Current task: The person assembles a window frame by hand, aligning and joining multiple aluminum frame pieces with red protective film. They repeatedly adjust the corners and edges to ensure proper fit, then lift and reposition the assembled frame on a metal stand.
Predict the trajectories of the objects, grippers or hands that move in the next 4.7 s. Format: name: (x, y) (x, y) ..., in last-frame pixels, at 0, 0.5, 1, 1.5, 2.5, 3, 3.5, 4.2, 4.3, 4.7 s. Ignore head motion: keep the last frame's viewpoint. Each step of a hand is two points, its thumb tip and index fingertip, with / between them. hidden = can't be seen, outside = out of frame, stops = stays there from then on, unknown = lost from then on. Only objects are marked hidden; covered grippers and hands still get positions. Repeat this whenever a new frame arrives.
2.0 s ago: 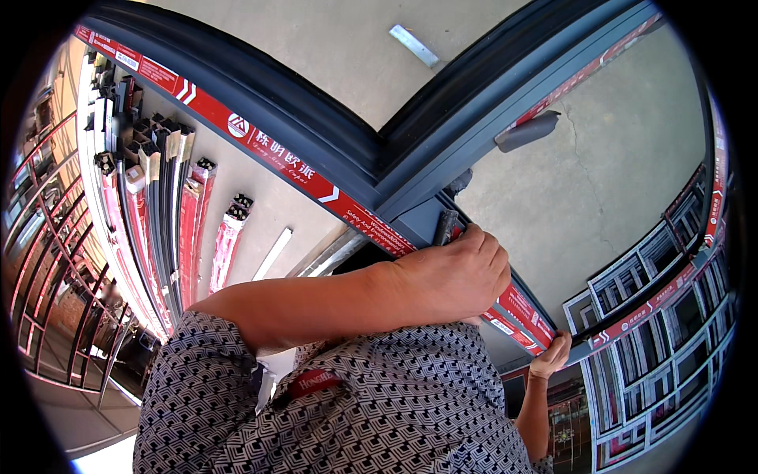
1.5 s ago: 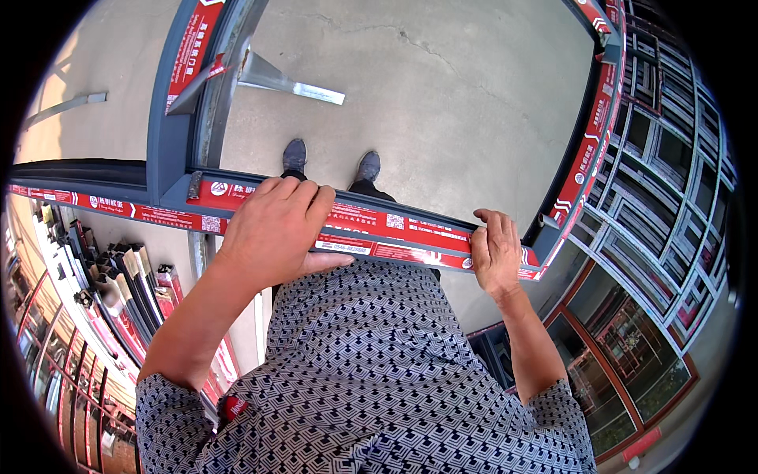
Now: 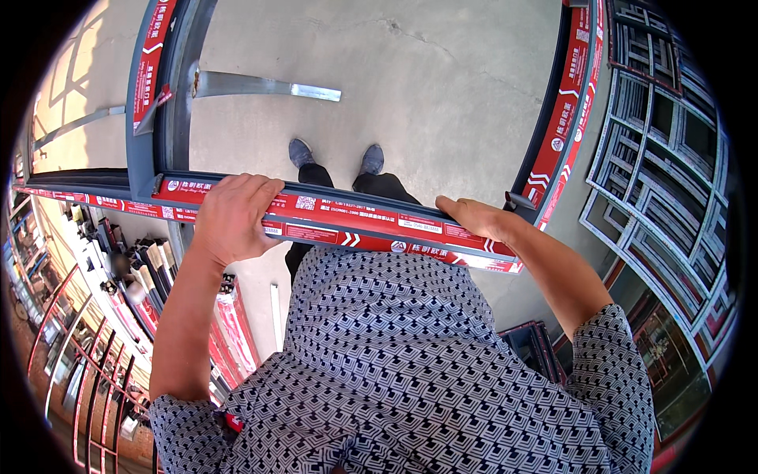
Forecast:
short gray aluminum strip with red film: (349, 212) (343, 219) (333, 214) (322, 204) (303, 189) (343, 149) (549, 152) (552, 150) (552, 142) (578, 85)
left hand: (279, 232)/(277, 183) (274, 238)/(272, 183) (282, 239)/(267, 192) (290, 222)/(278, 193) (297, 202)/(272, 186) (277, 172)/(264, 133) (469, 245)/(457, 202) (497, 206)/(461, 191) (496, 205)/(461, 193) (552, 162)/(513, 171)
right hand: (439, 207)/(441, 226) (439, 218)/(437, 224) (422, 191)/(436, 217) (393, 230)/(411, 216) (394, 212)/(418, 210) (427, 198)/(455, 187) (525, 273)/(526, 269) (563, 253)/(562, 247) (570, 244)/(569, 240) (607, 186)/(609, 179)

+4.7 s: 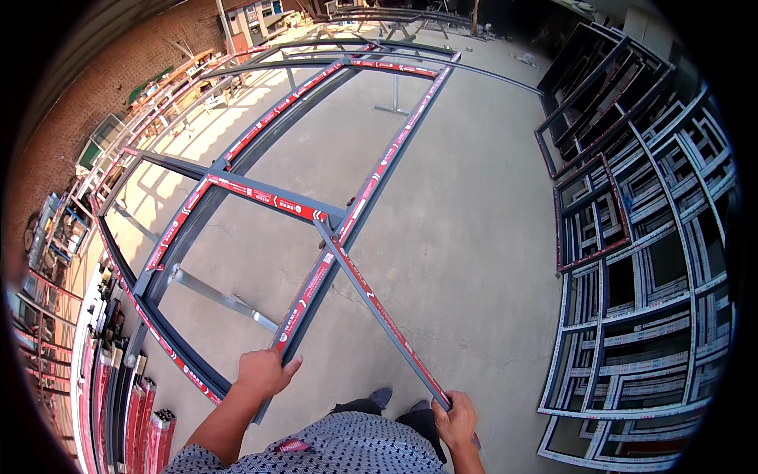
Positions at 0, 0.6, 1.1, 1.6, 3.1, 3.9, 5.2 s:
short gray aluminum strip with red film: (379, 310) (447, 266) (459, 193) (454, 123) (452, 70) (454, 81) (487, 68)
short gray aluminum strip with red film: hidden (368, 38) (368, 38) (368, 38) (368, 38) (368, 40) (425, 43)
left hand: (304, 364)/(277, 367) (486, 264)/(485, 275) (484, 189)/(489, 197) (484, 124)/(488, 130) (421, 54)/(414, 56) (373, 58)/(364, 57) (456, 46)/(457, 52)
right hand: (433, 402)/(445, 396) (512, 307)/(518, 293) (511, 223)/(514, 211) (514, 159)/(517, 154) (489, 82)/(493, 80) (488, 82)/(495, 84) (502, 84)/(505, 88)

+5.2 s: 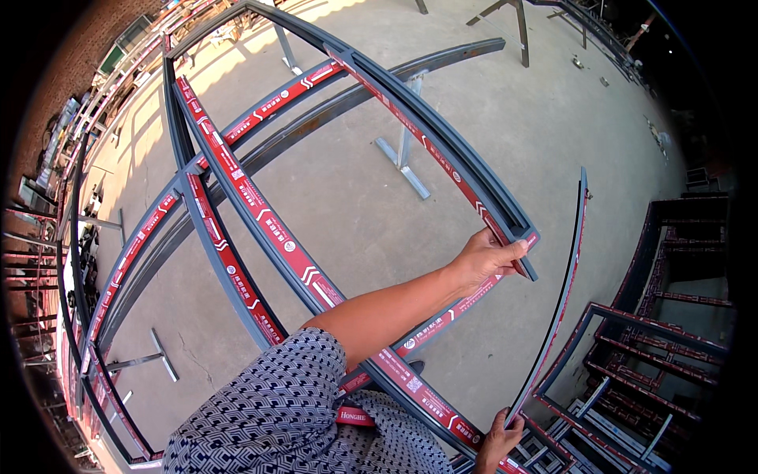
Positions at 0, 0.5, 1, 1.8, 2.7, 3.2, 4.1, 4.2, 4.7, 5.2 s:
short gray aluminum strip with red film: (564, 302) (556, 300) (558, 300) (544, 300) (539, 303) (541, 292) (541, 285) (538, 287) (547, 287) (540, 225)
short gray aluminum strip with red film: (436, 154) (473, 133) (448, 155) (442, 132) (443, 133) (425, 124) (431, 126) (428, 124) (434, 134) (441, 194)
left hand: (525, 241)/(519, 242) (559, 275)/(546, 265) (534, 245)/(525, 248) (512, 200)/(505, 204) (516, 195)/(506, 209) (509, 198)/(500, 212) (513, 200)/(507, 212) (514, 199)/(506, 210) (501, 191)/(494, 200) (495, 288)/(489, 293)
right hand: (506, 409)/(503, 418) (505, 405)/(502, 415) (504, 405)/(500, 416) (497, 405)/(497, 414) (497, 402)/(496, 413) (500, 400)/(499, 411) (501, 399)/(502, 412) (501, 400)/(502, 412) (502, 400)/(503, 408) (516, 352)/(515, 360)

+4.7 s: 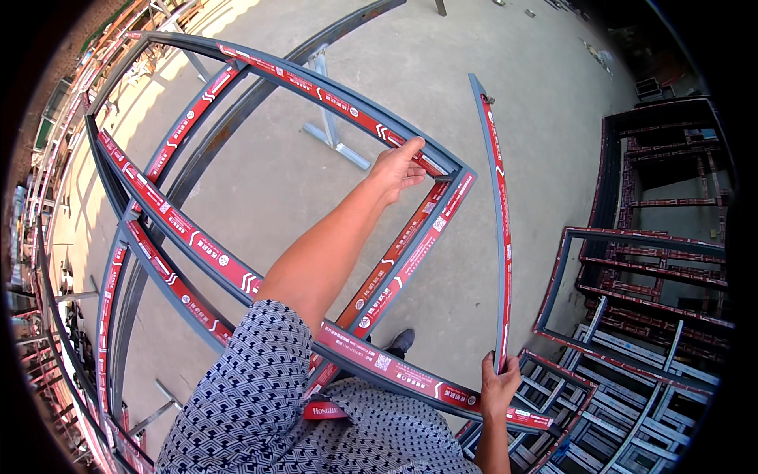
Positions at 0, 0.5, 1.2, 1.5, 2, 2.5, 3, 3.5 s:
short gray aluminum strip with red film: (503, 225) (471, 163) (388, 232) (403, 262) (415, 255) (452, 289) stops
short gray aluminum strip with red film: (338, 104) (349, 161) (368, 223) (382, 256) (406, 252) (438, 278) (443, 282) (443, 286)
long gray aluminum profile with red film: (235, 273) (235, 273) (235, 273) (235, 273) (235, 273) (259, 287) (268, 278) (267, 265)
left hand: (422, 140)/(420, 152) (435, 243)/(434, 249) (461, 346)/(460, 341) (472, 357)/(468, 355) (438, 364)/(432, 362) (378, 345)/(390, 335) (390, 332)/(393, 322) (372, 323)/(395, 321)
right hand: (488, 353)/(493, 361) (484, 302)/(487, 310) (418, 302)/(426, 299) (428, 325)/(434, 315) (467, 339)/(468, 332) (489, 390)/(502, 383) (501, 393)/(511, 383) (509, 396)/(520, 388)

